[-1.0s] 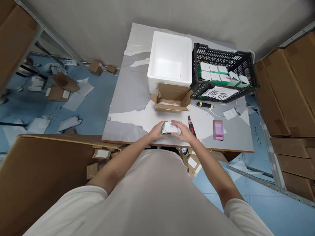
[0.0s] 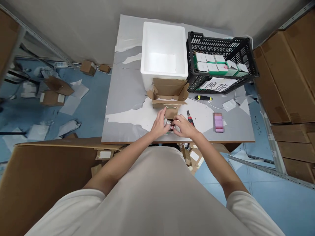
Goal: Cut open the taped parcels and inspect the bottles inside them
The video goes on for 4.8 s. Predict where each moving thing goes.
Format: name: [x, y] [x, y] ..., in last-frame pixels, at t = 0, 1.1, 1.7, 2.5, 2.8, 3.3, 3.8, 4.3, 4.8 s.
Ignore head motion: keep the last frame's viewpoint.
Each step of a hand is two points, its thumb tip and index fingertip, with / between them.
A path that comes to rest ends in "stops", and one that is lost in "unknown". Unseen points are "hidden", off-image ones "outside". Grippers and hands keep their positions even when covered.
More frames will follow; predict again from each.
green and white product box: [170, 123] [168, 126] [168, 125] [152, 114] stops
pink bottle with steel cap: hidden [168, 126] [190, 107] [175, 111] [175, 110] [176, 107] [175, 109] [175, 107] [176, 112]
left hand: [168, 124]/[167, 108] [168, 132]/[168, 120] [169, 135]/[167, 117] [172, 132]/[170, 115] [169, 129]/[173, 120] [165, 125]/[168, 118] [154, 117]/[172, 121] [159, 122]/[169, 118] [153, 120]/[173, 123]
right hand: [174, 129]/[171, 126] [167, 129]/[169, 124] [202, 108]/[208, 95] [185, 88]/[182, 84] [187, 95]/[183, 84] [196, 83]/[187, 83] [195, 89]/[189, 84] [198, 85]/[187, 82] [200, 97]/[192, 91]

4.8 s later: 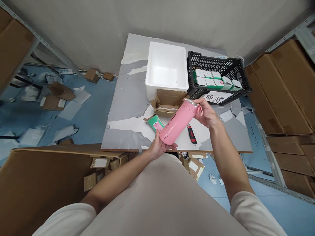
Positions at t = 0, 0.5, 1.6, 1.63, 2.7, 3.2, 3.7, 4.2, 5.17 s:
green and white product box: [156, 124] [158, 127] [169, 128] [169, 127] [169, 124] [171, 127] stops
pink bottle with steel cap: [179, 123] [185, 124] [200, 130] [201, 131] [183, 126] [172, 130] hidden hidden hidden
left hand: [157, 129]/[175, 132] [160, 127]/[154, 118] [167, 135]/[171, 135] [168, 134]/[171, 134] [173, 137]/[170, 118] [173, 137]/[168, 123] [173, 138]/[171, 129] [170, 136]/[167, 124] [169, 134]/[170, 126]
right hand: [201, 110]/[194, 104] [198, 120]/[201, 112] [214, 135]/[224, 132] [216, 136]/[226, 132] [190, 130]/[196, 124] [170, 133]/[172, 130] [176, 135]/[176, 131] [180, 125]/[177, 121] [171, 141]/[170, 133]

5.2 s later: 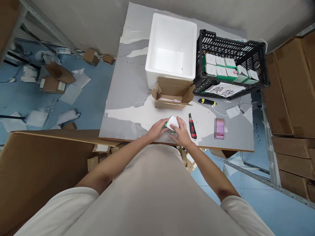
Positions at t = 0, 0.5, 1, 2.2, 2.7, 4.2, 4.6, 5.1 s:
green and white product box: [172, 124] [169, 126] hidden [235, 67] [238, 65] stops
open brown cardboard mailer box: [173, 94] [173, 94] [172, 100] [171, 98] [170, 99] [189, 117] [218, 172] [214, 188]
left hand: [168, 129]/[170, 120] [161, 108]/[165, 100] [162, 105]/[164, 107] [166, 111]/[166, 104] [161, 111]/[157, 104] [173, 128]/[169, 117] [199, 170]/[208, 153] [204, 161]/[207, 153]

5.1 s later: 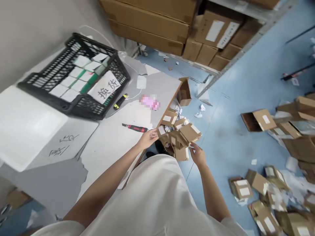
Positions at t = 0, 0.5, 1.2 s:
left hand: [158, 138]/[157, 129] [120, 156]/[116, 152] outside
right hand: [191, 146]/[190, 141] [145, 131]/[141, 127] outside

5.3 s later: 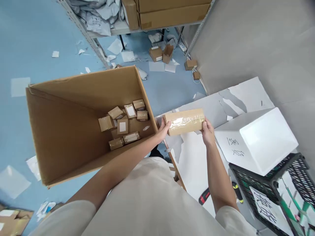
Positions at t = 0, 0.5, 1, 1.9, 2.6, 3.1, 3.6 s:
taped brown parcel: [185, 122] [187, 122] hidden hidden hidden hidden [158, 118]
taped brown parcel with white label: [142, 115] [142, 115] [142, 115] [140, 115] [133, 121] [130, 131] [113, 116]
right hand: [204, 122]/[201, 115] [201, 121]/[199, 117] [199, 113]/[205, 107] [141, 117]/[141, 111] [132, 129]/[135, 127] [133, 127]/[136, 125] [123, 112]/[125, 110]

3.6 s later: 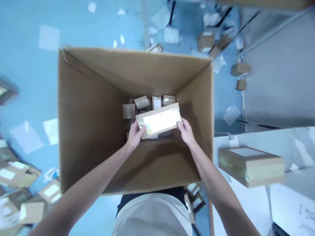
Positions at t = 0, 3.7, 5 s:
taped brown parcel with white label: [159, 121] hidden [277, 204]
taped brown parcel with two white labels: hidden [139, 134] [245, 227]
left hand: [145, 126]/[144, 120] [117, 124]/[132, 129] unknown
right hand: [179, 123]/[177, 117] [128, 141]/[131, 132] outside

